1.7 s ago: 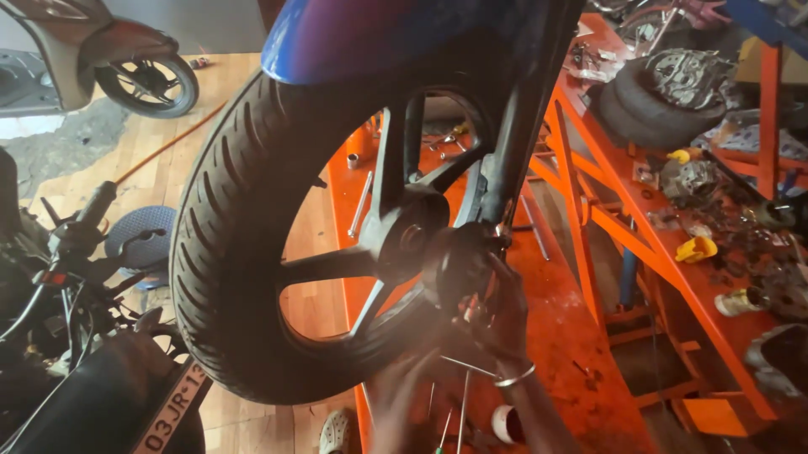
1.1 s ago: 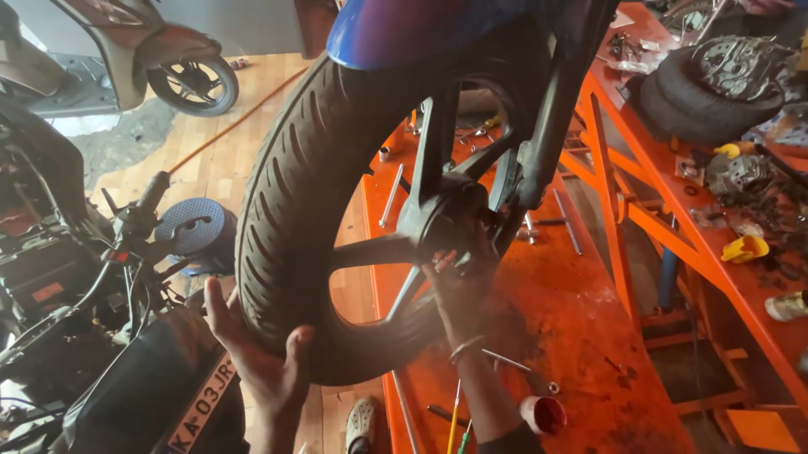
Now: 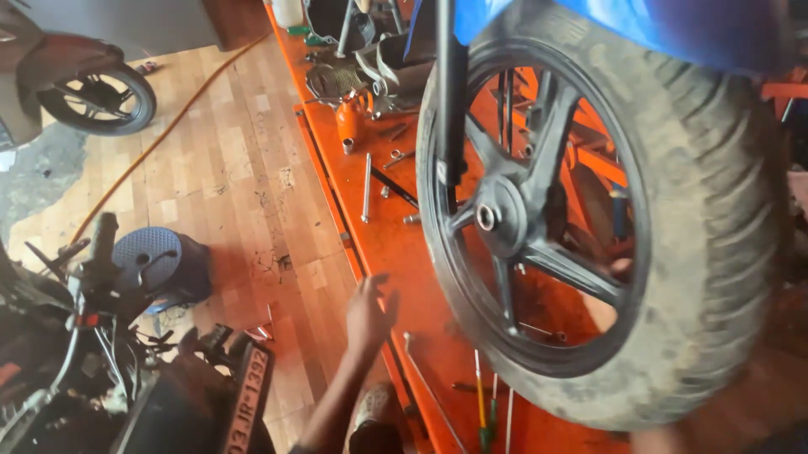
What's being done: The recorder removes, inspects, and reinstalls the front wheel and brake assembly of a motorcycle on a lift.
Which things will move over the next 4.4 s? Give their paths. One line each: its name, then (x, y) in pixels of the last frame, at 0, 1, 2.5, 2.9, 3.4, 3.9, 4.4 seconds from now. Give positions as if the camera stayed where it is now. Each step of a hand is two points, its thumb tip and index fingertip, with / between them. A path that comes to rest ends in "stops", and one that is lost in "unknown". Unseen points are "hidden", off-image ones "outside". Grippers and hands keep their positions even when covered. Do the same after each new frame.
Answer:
motorcycle front wheel: (568, 214) (533, 173) (557, 157) stops
long axle bolt: (367, 187) (348, 194) (480, 337) (428, 209) (436, 191) (477, 186) (486, 196)
dark cleaning rag: hidden (612, 394) (533, 336) (614, 398) (620, 392) stops
left hand: (399, 295)/(387, 278) (337, 210)/(341, 220) (435, 340)/(441, 331) (368, 233)/(367, 254) (394, 234)/(382, 238) (437, 264)/(416, 241) (562, 385)/(569, 354)
right hand: (558, 264)/(561, 232) (739, 304)/(715, 274) (520, 338)/(512, 330) (631, 378)/(634, 391) (618, 377)/(639, 365) (578, 385)/(574, 354) (562, 395)/(565, 368)

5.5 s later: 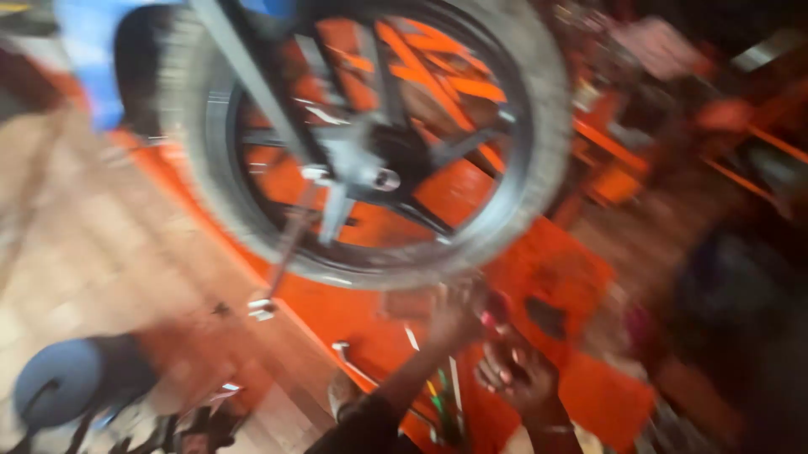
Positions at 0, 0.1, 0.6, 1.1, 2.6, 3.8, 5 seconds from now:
long axle bolt: (288, 246) (288, 246) (256, 257) (283, 266) (279, 260) (261, 240) (261, 240)
small white cup of red grease: (490, 306) (465, 298) (492, 344) (492, 344) (492, 344) (492, 344) (492, 323)
left hand: (486, 323)/(474, 279) (448, 313)/(443, 272) (255, 356)/(202, 337) (261, 353)/(255, 341) (265, 336)/(251, 330) (355, 380)/(341, 368) (493, 325)/(473, 295)
right hand: (517, 340)/(483, 309) (490, 323)/(446, 290) (295, 298)/(274, 248) (287, 327)/(270, 235) (285, 358)/(249, 273) (308, 340)/(270, 278) (503, 369)/(496, 319)

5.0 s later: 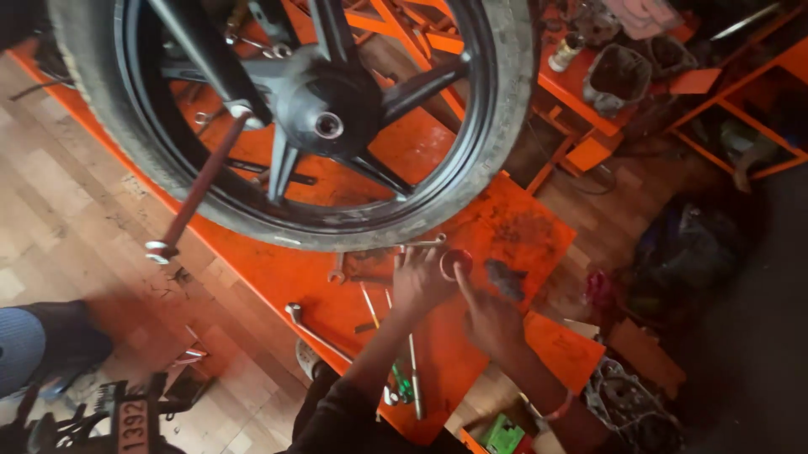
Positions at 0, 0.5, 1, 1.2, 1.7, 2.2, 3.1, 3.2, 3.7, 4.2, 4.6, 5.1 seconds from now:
small white cup of red grease: (456, 265) (224, 291) (75, 145) (121, 131) (121, 131) (121, 131) (121, 131) (121, 131) (121, 131) (121, 131) (121, 131) hidden
dark cleaning rag: (505, 279) (505, 279) (505, 279) (505, 279) (435, 287) (363, 336) (435, 271) (440, 272) (444, 303) (382, 291) (363, 280) (396, 290)
small metal axle spacer: hidden hidden hidden hidden hidden hidden (187, 137) (187, 137) (212, 156) (251, 254) (336, 273) (359, 271)
left hand: (460, 271)/(441, 241) (285, 282)/(268, 255) (119, 150)/(87, 147) (184, 182)/(145, 177) (296, 293)/(305, 277) (337, 316)/(347, 298) (248, 269)/(250, 267) (218, 203)/(210, 196) (218, 152)/(211, 149) (264, 245)/(262, 232) (344, 285)/(355, 282) (383, 283)/(403, 269)
right hand: (470, 313)/(463, 265) (357, 340)/(342, 286) (424, 290)/(434, 261) (456, 282)/(470, 262) (443, 286)/(439, 287) (369, 308)/(361, 341) (434, 274)/(439, 275) (442, 280)/(459, 285) (433, 302)/(443, 300) (387, 284)/(384, 277) (372, 275)/(369, 267) (397, 288)/(396, 269)

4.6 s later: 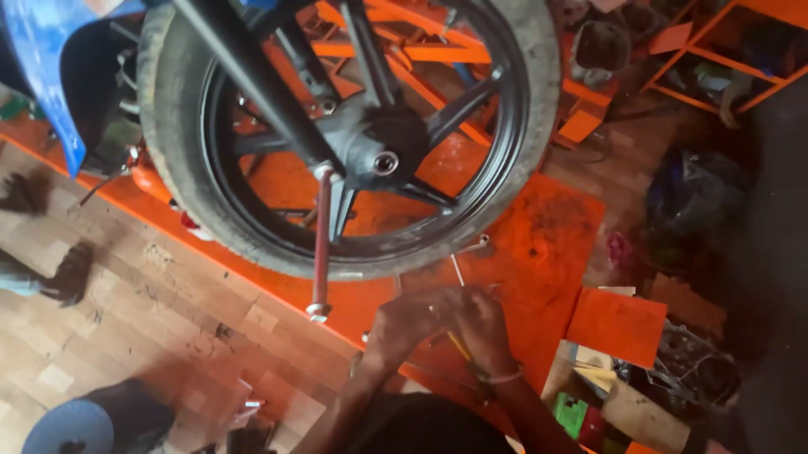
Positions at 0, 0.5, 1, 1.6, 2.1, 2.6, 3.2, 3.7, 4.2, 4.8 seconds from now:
dark cleaning rag: (442, 309) (495, 314) (507, 300) (487, 287) (535, 278) (537, 294) (527, 294) (490, 287) (529, 235) (518, 230)
small metal axle spacer: (431, 309) (453, 304) (476, 298) (473, 296) (473, 295) (482, 296) (483, 296) (477, 281) (471, 265) (469, 261)
left hand: (438, 319)/(446, 314) (482, 311)/(491, 294) (470, 296)/(485, 288) (467, 298)/(483, 292) (460, 287)/(481, 284) (477, 301)/(484, 285) (486, 313)/(490, 298) (475, 280)/(480, 268) (460, 265)/(477, 269) (473, 275)/(479, 270)
right hand: (453, 303)/(447, 296) (494, 313)/(491, 296) (515, 294)/(508, 276) (493, 278)/(492, 268) (535, 276)/(538, 261) (552, 292)/(551, 280) (511, 295)/(511, 283) (500, 274)/(493, 264) (513, 227)/(500, 228) (508, 218)/(494, 213)

